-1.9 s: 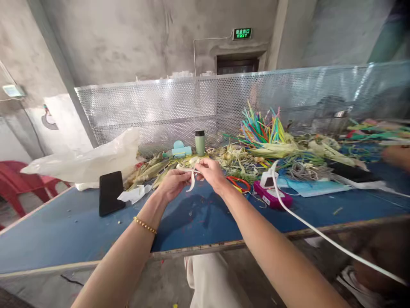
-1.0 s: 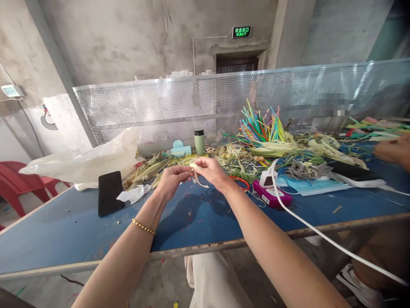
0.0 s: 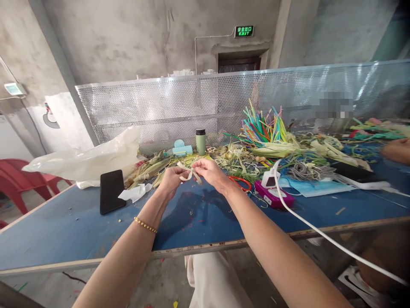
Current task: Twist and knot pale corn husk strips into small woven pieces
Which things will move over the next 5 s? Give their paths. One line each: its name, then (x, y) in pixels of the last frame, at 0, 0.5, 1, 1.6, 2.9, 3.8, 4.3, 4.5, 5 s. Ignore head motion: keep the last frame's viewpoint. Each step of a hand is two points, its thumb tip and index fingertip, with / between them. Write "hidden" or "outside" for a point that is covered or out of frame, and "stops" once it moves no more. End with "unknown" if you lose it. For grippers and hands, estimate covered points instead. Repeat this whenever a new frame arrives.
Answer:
left hand: (196, 172)/(192, 176) (195, 171)/(193, 171) (195, 172)/(194, 176) (194, 172)/(191, 176) (192, 173)/(192, 177) (190, 169)/(190, 173) (188, 169)/(188, 171) (189, 172)/(188, 172) (195, 171)/(190, 175)
right hand: (192, 168)/(193, 168) (192, 170)/(196, 178) (193, 171)/(199, 178) (193, 171)/(201, 178) (190, 170)/(189, 171) (191, 171)/(188, 173) (189, 172)/(185, 174) (191, 172)/(184, 176) (194, 169)/(200, 179)

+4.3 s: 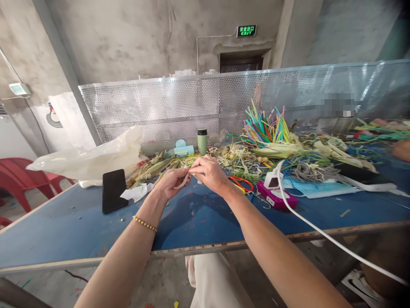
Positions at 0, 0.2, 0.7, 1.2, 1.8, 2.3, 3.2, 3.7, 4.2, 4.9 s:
left hand: (190, 169)/(190, 172) (191, 172)/(190, 172) (196, 171)/(192, 175) (198, 173)/(192, 179) (192, 170)/(186, 172) (194, 173)/(191, 173) (198, 174)/(194, 176) (192, 170)/(188, 172) (186, 172)/(183, 175) (194, 179)/(192, 182)
right hand: (191, 172)/(186, 174) (193, 172)/(186, 176) (195, 169)/(201, 179) (191, 175)/(195, 178) (185, 179)/(184, 183) (191, 169)/(195, 172) (193, 169)/(198, 173) (192, 173)/(194, 176) (191, 178)/(189, 178) (193, 170)/(192, 170)

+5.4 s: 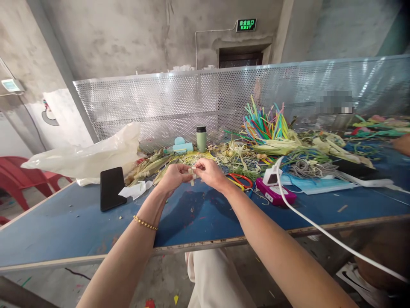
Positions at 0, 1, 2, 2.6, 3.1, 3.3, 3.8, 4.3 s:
left hand: (196, 178)/(194, 175) (198, 175)/(191, 176) (197, 173)/(189, 179) (193, 176)/(190, 179) (193, 174)/(186, 178) (191, 174)/(186, 177) (191, 174)/(187, 174) (196, 177)/(189, 179)

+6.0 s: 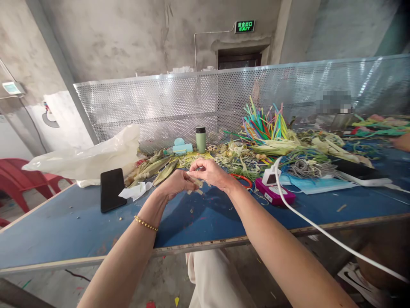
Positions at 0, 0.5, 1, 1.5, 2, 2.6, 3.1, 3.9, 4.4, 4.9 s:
pale corn husk strip: (195, 182) (196, 184) (193, 174) (192, 174) (193, 176) (194, 180) (194, 178) (191, 170) (192, 171) (192, 174)
left hand: (198, 190)/(194, 188) (202, 198)/(197, 197) (198, 175)/(192, 177) (199, 177)/(191, 178) (200, 179)/(192, 180) (199, 183)/(194, 182) (200, 177)/(196, 178) (194, 168)/(186, 168) (196, 170)/(188, 170) (198, 174)/(189, 175)
right hand: (188, 174)/(190, 175) (187, 172)/(188, 173) (197, 159)/(198, 165) (189, 172)/(196, 172) (194, 177)/(196, 176) (194, 173)/(194, 175) (195, 173)/(195, 175) (193, 164)/(201, 173) (193, 169)/(200, 173) (194, 169)/(201, 175)

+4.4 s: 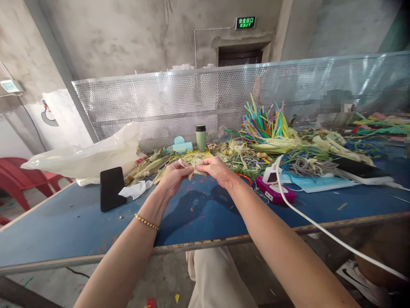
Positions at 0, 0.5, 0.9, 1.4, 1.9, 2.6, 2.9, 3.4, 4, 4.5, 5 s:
left hand: (196, 169)/(188, 168) (199, 173)/(189, 174) (193, 165)/(186, 168) (195, 167)/(189, 168) (190, 162)/(185, 163) (200, 172)/(195, 174) (201, 172)/(195, 173) (197, 170)/(191, 170) (196, 168)/(191, 172) (192, 168)/(190, 169) (199, 170)/(193, 171)
right hand: (194, 167)/(200, 171) (194, 168)/(202, 173) (188, 172)/(199, 180) (192, 171)/(197, 179) (193, 175)/(196, 181) (195, 165)/(197, 169) (195, 161)/(199, 166) (193, 172)/(196, 175) (196, 170)/(197, 173) stops

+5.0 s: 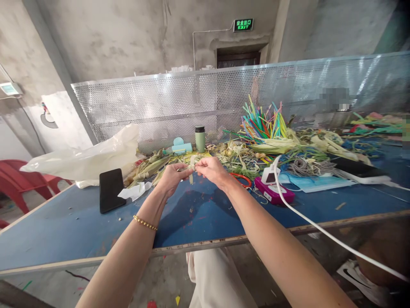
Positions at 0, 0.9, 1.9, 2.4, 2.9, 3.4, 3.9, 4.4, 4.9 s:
pale corn husk strip: (192, 167) (192, 168) (193, 171) (194, 172) (191, 173) (192, 163) (194, 173) (195, 176) (195, 178)
left hand: (198, 171)/(192, 172) (195, 169)/(192, 176) (200, 173)/(194, 174) (198, 177)/(195, 178) (198, 173)/(194, 171) (193, 166)/(190, 170) (197, 172)/(192, 179) stops

